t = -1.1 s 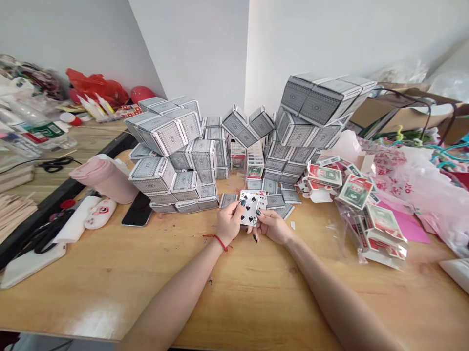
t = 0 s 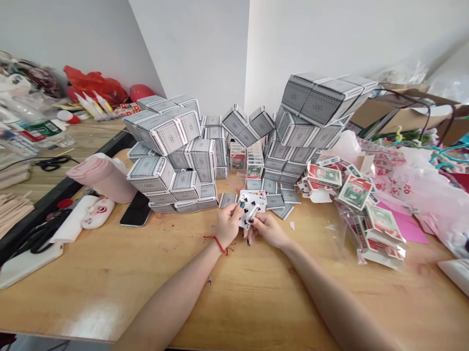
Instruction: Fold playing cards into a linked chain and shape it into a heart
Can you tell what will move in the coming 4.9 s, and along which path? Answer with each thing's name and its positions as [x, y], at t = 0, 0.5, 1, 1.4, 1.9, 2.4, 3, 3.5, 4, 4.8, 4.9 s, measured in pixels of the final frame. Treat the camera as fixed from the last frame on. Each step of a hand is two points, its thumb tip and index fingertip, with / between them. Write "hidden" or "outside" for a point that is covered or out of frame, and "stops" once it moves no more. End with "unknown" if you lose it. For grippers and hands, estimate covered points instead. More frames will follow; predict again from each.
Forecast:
left hand: [243, 206]/[238, 219] [243, 207]/[239, 219] [253, 218]/[253, 214] [256, 219]/[257, 212] [257, 218]/[256, 213] [256, 218]/[257, 217] [246, 207]/[247, 207] [245, 206]/[247, 198] stops
right hand: [250, 220]/[248, 228] [250, 217]/[253, 232] [246, 225]/[258, 243] [248, 224]/[258, 247] [247, 227]/[255, 245] [248, 226]/[257, 244] [256, 211]/[260, 229] [258, 207]/[256, 200] stops

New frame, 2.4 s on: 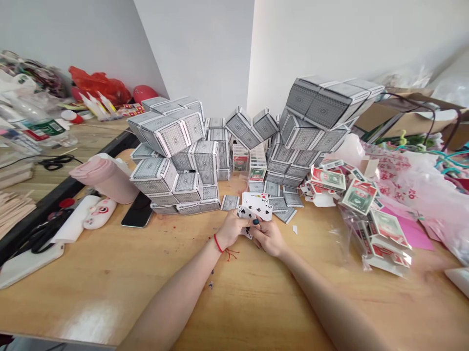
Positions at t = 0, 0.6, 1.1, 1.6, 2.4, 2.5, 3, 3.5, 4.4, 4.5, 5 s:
left hand: [260, 221]/[259, 221] [248, 210]/[250, 210] [248, 208]/[249, 200] [247, 207]/[247, 198] [245, 206]/[247, 199] [245, 206]/[247, 198] [247, 206]/[247, 199] [246, 207]/[247, 200] [248, 210]/[250, 209] stops
right hand: [251, 229]/[259, 247] [259, 214]/[262, 232] [261, 210]/[258, 203] [261, 211]/[256, 204] [260, 211]/[256, 204] [261, 211]/[255, 203] [262, 210]/[257, 200] [262, 210]/[259, 197] [262, 211]/[261, 211] stops

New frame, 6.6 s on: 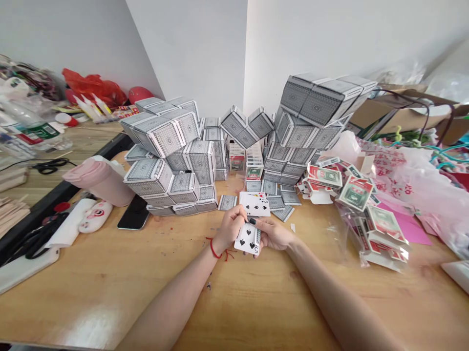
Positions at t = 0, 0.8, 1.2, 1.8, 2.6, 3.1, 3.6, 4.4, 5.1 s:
pair of spade playing cards: [248, 237] [248, 221] [245, 220] [252, 212] [250, 217] [251, 211] [252, 208] [252, 213] [252, 213]
left hand: [244, 221]/[244, 223] [252, 210]/[253, 207] [248, 209]/[249, 214] [249, 208]/[246, 202] [246, 207]/[247, 210] [244, 205]/[247, 200] [247, 205]/[249, 208] [245, 207]/[245, 214] [244, 210]/[248, 208]
right hand: [253, 223]/[246, 230] [253, 215]/[245, 219] [251, 219]/[243, 222] [261, 207]/[256, 216] [256, 211]/[254, 217] [258, 209]/[257, 208] [258, 210]/[257, 200] [257, 210]/[260, 210] [259, 209]/[258, 206]

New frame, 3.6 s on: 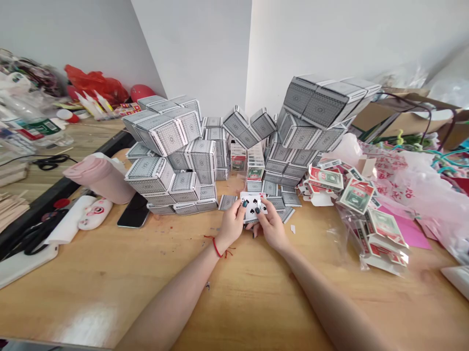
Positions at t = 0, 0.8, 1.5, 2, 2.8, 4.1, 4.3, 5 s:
pair of spade playing cards: [252, 209] [252, 214] [252, 214] [251, 218] [250, 221] [256, 219] stops
right hand: [258, 211]/[257, 201] [258, 211]/[260, 210] [259, 210]/[258, 207] [258, 211]/[258, 210] [257, 213]/[258, 215] [262, 211]/[262, 207] [261, 212]/[261, 209] [261, 213]/[259, 214]

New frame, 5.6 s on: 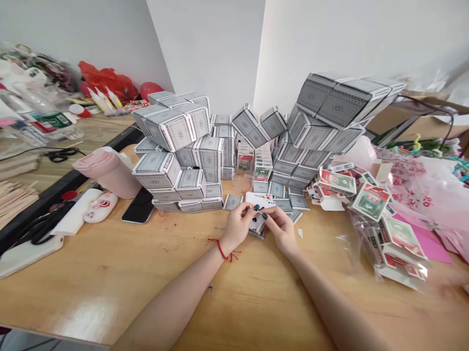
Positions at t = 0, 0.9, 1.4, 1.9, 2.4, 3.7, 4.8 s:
left hand: [258, 209]/[258, 211] [255, 209]/[256, 214] [257, 213]/[258, 217] [255, 211]/[251, 220] stops
right hand: [265, 217]/[262, 216] [260, 219]/[251, 225] [260, 218]/[254, 230] [259, 220]/[253, 228] [256, 221]/[255, 231] [262, 216]/[264, 241] [259, 217]/[262, 229]

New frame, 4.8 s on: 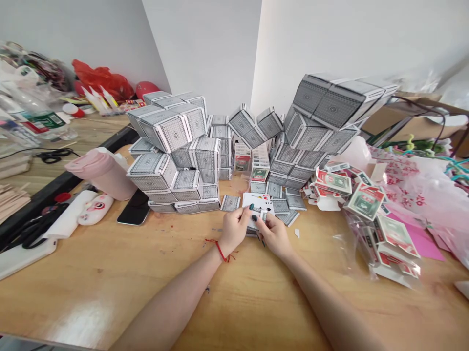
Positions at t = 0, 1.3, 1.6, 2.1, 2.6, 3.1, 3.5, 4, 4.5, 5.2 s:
pair of spade playing cards: [254, 220] [259, 218] [261, 221] [259, 223] [257, 228] [257, 230] [256, 234] [254, 234] [255, 233] [255, 228]
left hand: [250, 209]/[247, 223] [250, 211]/[255, 208] [252, 214]/[260, 209] [248, 212]/[254, 209] [250, 221]/[258, 216] [250, 219]/[255, 217] [250, 221]/[258, 218] [245, 218]/[248, 219] [256, 217]/[256, 216] [249, 209]/[249, 208]
right hand: [256, 218]/[260, 230] [263, 213]/[253, 213] [263, 218]/[256, 218] [262, 226]/[252, 223] [265, 235]/[252, 232] [267, 237]/[252, 236] [262, 244]/[247, 234] [260, 233]/[249, 232] [261, 242]/[248, 235] [260, 232]/[248, 225]

